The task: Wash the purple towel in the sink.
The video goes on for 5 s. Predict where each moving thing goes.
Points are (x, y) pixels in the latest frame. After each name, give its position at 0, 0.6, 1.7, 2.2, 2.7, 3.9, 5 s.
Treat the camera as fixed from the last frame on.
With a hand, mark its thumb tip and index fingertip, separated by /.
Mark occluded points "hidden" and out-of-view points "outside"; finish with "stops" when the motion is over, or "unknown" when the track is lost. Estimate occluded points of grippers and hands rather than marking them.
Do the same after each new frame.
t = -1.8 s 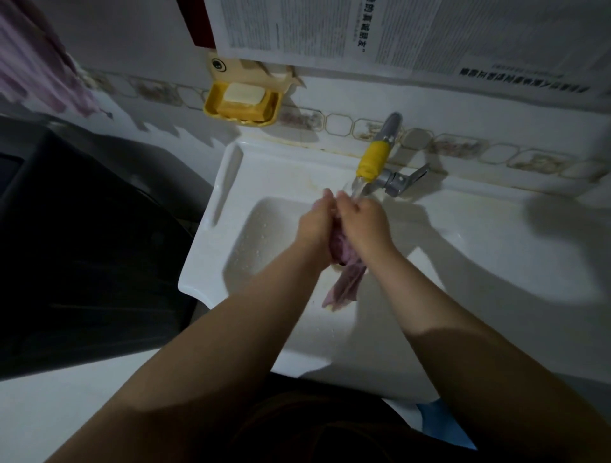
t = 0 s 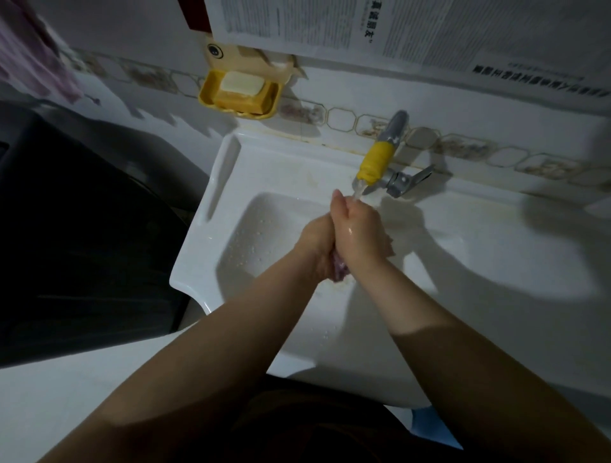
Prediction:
small purple towel: (340, 267) (330, 237) (332, 250) (325, 228) (317, 209) (331, 217) (327, 236)
left hand: (339, 210)/(351, 233) (335, 205)/(333, 218) (334, 203)/(348, 221) (310, 218)/(312, 223) (298, 180)/(302, 185) (311, 201)/(330, 217) (322, 208)/(349, 227)
right hand: (336, 187)/(333, 210) (335, 224)/(335, 227) (337, 190)/(333, 216) (336, 238)/(339, 239) (360, 228)/(351, 226) (363, 179)/(346, 192) (348, 190)/(343, 199)

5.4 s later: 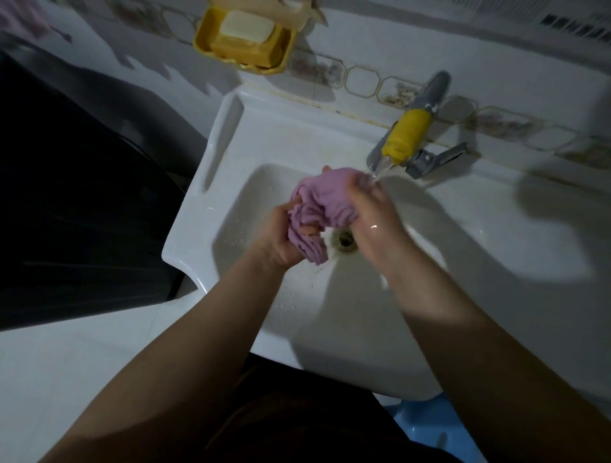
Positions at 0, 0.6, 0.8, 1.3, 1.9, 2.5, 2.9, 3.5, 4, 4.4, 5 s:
small purple towel: (325, 202) (358, 201) (341, 212) (313, 225) (336, 232) (345, 235) (332, 231) (327, 242) (319, 249) (344, 254) (342, 214)
left hand: (313, 201)/(333, 200) (368, 201)/(362, 228) (336, 187)/(351, 213) (303, 196)/(327, 215) (293, 207)/(327, 224) (319, 217)/(328, 227) (315, 213)/(304, 211) (314, 216)/(321, 211) (308, 206)/(331, 221) (354, 196)/(364, 206) (299, 182)/(341, 206)
right hand: (341, 181)/(329, 177) (368, 173)/(363, 175) (372, 165)/(357, 175) (348, 207)/(327, 233) (370, 172)/(368, 186) (356, 198)/(339, 179) (346, 258)/(356, 268) (359, 224)/(344, 237) (315, 196)/(327, 224) (346, 177)/(341, 199) (388, 154)/(372, 175)

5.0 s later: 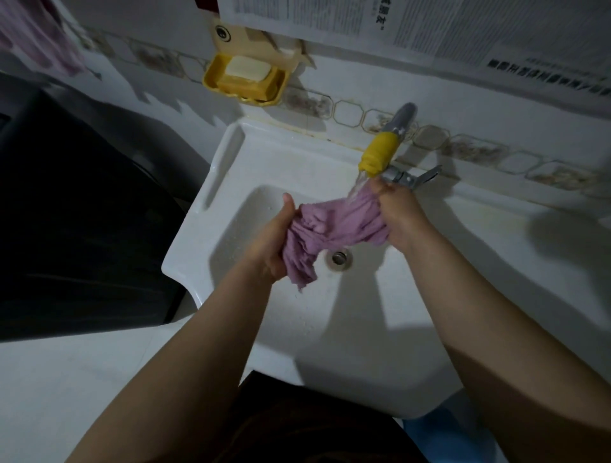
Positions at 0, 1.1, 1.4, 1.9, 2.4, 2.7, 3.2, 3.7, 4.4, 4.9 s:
small purple towel: (330, 227) (366, 222) (358, 282) (352, 264) (351, 247) (346, 251) (345, 242) (347, 230) (335, 209) (340, 215)
left hand: (290, 197)/(329, 220) (315, 227)/(312, 220) (351, 253)/(355, 250) (378, 230)/(384, 225) (339, 208)/(343, 205) (359, 209)/(359, 203) (333, 218)/(322, 205) (343, 167)/(334, 175) (329, 195)/(337, 193) (313, 206)/(316, 218)
right hand: (371, 173)/(357, 192) (429, 192)/(415, 202) (360, 300)/(383, 275) (332, 266)/(341, 248) (344, 255)/(341, 247) (319, 263)/(332, 269) (353, 253)/(348, 251) (324, 261)/(334, 261) (322, 198)/(329, 197) (352, 180)/(350, 190)

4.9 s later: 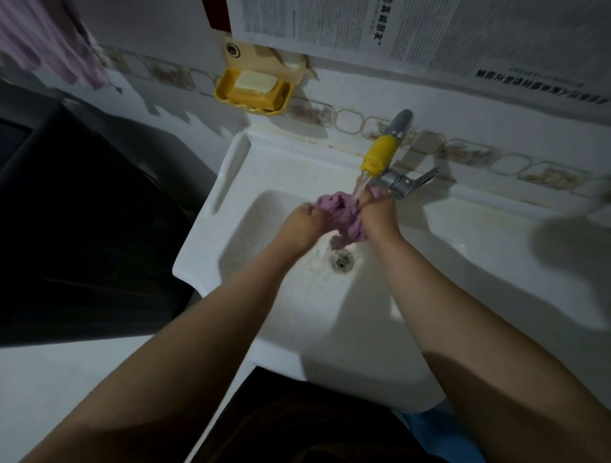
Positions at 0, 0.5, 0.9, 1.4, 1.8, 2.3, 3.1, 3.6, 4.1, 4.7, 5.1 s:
small purple towel: (344, 216) (336, 223) (326, 211) (339, 197) (369, 230) (349, 236) (373, 240) (361, 245) (355, 289) (387, 286) (350, 296)
left hand: (317, 208)/(320, 219) (309, 162)/(312, 172) (316, 209)/(357, 225) (346, 222)/(352, 231) (339, 231)/(342, 228) (281, 208)/(304, 190) (383, 275)/(380, 265) (351, 216)/(393, 233) (386, 308)/(388, 275) (371, 250)/(380, 243) (378, 302)/(370, 311)
right hand: (354, 183)/(352, 193) (352, 263)/(355, 268) (305, 221)/(326, 194) (344, 168)/(343, 182) (398, 204)/(451, 205) (379, 267)/(390, 270) (382, 201)/(394, 218) (351, 268)/(356, 249) (391, 269)/(373, 216) (361, 281)/(378, 284) (374, 298)/(376, 248)

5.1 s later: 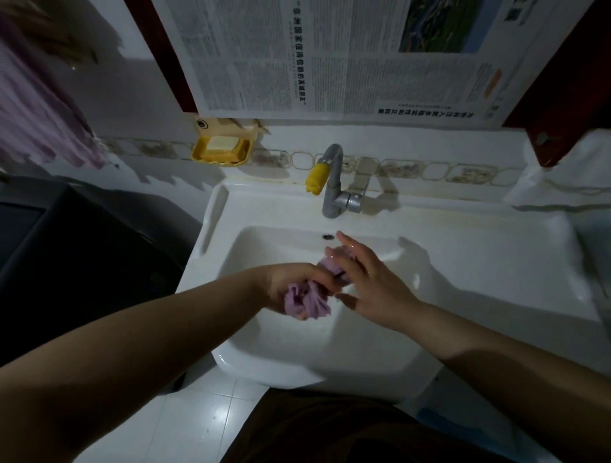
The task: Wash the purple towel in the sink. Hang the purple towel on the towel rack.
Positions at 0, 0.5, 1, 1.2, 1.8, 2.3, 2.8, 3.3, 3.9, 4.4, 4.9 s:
small purple towel: (315, 291) (328, 262) (310, 243) (313, 255) (319, 256) (311, 263) (298, 237) (291, 214) (246, 230) (85, 212) outside
left hand: (337, 291)/(331, 299) (319, 263)/(329, 230) (321, 233)/(319, 221) (303, 246)/(315, 229) (337, 255)/(343, 279) (307, 279)/(310, 232) (311, 227)/(315, 207) (309, 197)/(294, 180) (245, 216)/(242, 194) (76, 196)/(100, 196) outside
right hand: (339, 292)/(328, 248) (332, 265)/(333, 256) (289, 265)/(315, 265) (297, 248)/(297, 260) (308, 221)/(316, 204) (315, 258)/(318, 252) (281, 259)/(290, 257) (262, 238)/(278, 234) (224, 225)/(236, 235) (97, 212)/(99, 192) outside

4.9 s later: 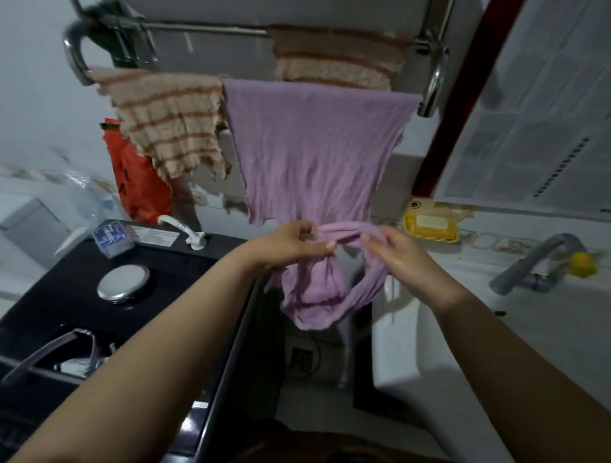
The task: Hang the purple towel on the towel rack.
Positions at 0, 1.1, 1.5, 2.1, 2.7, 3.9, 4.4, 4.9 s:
small purple towel: (327, 277) (322, 296) (337, 262) (321, 304) (289, 258) (194, 107) (177, 95) (194, 61)
left hand: (335, 245)/(330, 243) (286, 219)/(298, 241) (268, 221)/(272, 219) (282, 257)/(278, 264) (300, 252)/(305, 195) (137, 3)/(140, 7) (149, 15)/(145, 10) outside
right hand: (359, 233)/(353, 231) (358, 274)/(347, 268) (418, 243)/(421, 228) (365, 267)/(356, 262) (323, 223)/(312, 185) (188, 8)/(202, 19) (164, 66)/(194, 63) (196, 24)/(191, 43)

